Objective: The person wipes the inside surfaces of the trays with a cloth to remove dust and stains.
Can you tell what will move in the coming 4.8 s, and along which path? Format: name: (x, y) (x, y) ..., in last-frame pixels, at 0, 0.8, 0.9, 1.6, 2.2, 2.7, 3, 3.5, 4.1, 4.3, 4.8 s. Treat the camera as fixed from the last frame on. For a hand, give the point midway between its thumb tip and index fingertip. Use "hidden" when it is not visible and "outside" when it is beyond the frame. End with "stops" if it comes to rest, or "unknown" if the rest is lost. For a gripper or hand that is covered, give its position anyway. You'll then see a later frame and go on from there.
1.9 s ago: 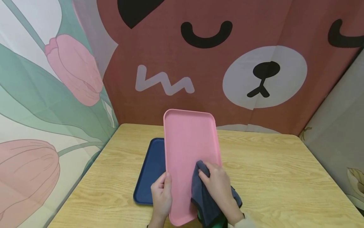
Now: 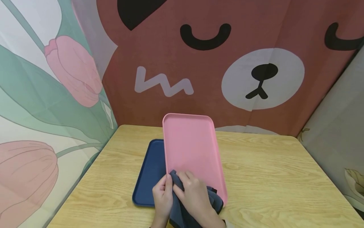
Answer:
dark gray and green cloth: (189, 203) (191, 202) (191, 201) (200, 201) (208, 200) (218, 199) (222, 198) (223, 198) (222, 199) (219, 200) (210, 201)
right hand: (177, 182) (180, 180) (181, 179) (191, 175) (201, 173) (212, 170) (216, 169) (217, 170) (216, 171) (213, 174) (204, 176)

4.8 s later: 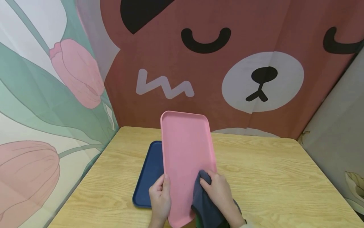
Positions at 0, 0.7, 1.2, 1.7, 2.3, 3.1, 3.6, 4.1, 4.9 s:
dark gray and green cloth: (209, 203) (199, 205) (192, 207) (189, 209) (189, 211) (190, 213) (191, 212) (193, 212) (197, 212)
right hand: (204, 177) (192, 182) (184, 187) (177, 193) (175, 201) (174, 206) (175, 206) (178, 205) (182, 202)

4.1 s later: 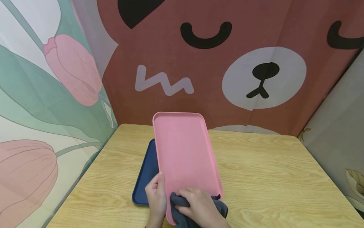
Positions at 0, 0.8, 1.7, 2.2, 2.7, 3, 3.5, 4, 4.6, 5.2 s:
pink tray: (185, 162) (185, 162) (183, 162) (182, 161) (180, 161) (181, 160) (181, 160) (181, 161) (182, 167) (187, 171)
dark gray and green cloth: (193, 212) (197, 211) (203, 210) (208, 208) (214, 207) (219, 206) (222, 206) (224, 206) (227, 204) (236, 203)
left hand: (166, 173) (167, 174) (164, 173) (164, 174) (162, 173) (163, 173) (162, 172) (162, 173) (162, 179) (164, 180)
right hand: (178, 205) (182, 202) (188, 198) (194, 196) (200, 190) (206, 187) (211, 184) (212, 185) (220, 184) (236, 181)

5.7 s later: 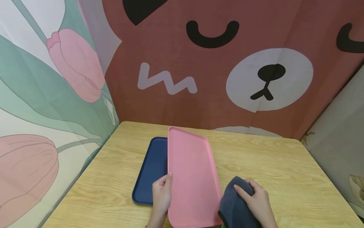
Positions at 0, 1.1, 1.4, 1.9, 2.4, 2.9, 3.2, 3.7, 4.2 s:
pink tray: (193, 175) (198, 181) (199, 181) (202, 180) (205, 178) (209, 178) (213, 178) (220, 178) (224, 179)
left hand: (175, 179) (177, 183) (179, 182) (182, 175) (183, 179) (186, 180) (190, 183) (195, 184) (201, 183)

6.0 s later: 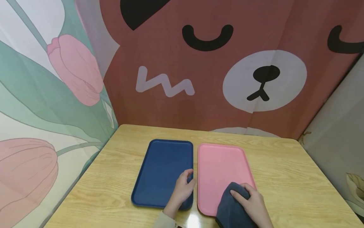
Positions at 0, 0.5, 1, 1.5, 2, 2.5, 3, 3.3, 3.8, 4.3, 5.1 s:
left hand: (196, 174) (186, 170) (177, 169) (163, 170) (141, 173) (134, 183) (137, 188) (136, 189) (135, 190) (136, 187) (140, 181)

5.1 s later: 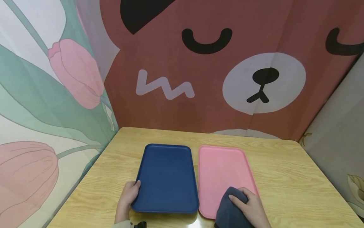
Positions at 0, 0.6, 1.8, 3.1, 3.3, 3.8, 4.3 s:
dark blue tray: (167, 177) (166, 177) (180, 168) (210, 177) (215, 179) (225, 184) (226, 185)
dark gray and green cloth: (234, 210) (233, 210) (235, 208) (219, 175) (215, 167) (215, 162) (217, 163)
left hand: (140, 184) (141, 180) (154, 178) (183, 186) (186, 187) (194, 192) (194, 194)
right hand: (233, 195) (232, 196) (239, 190) (222, 146) (216, 140) (212, 136) (214, 135)

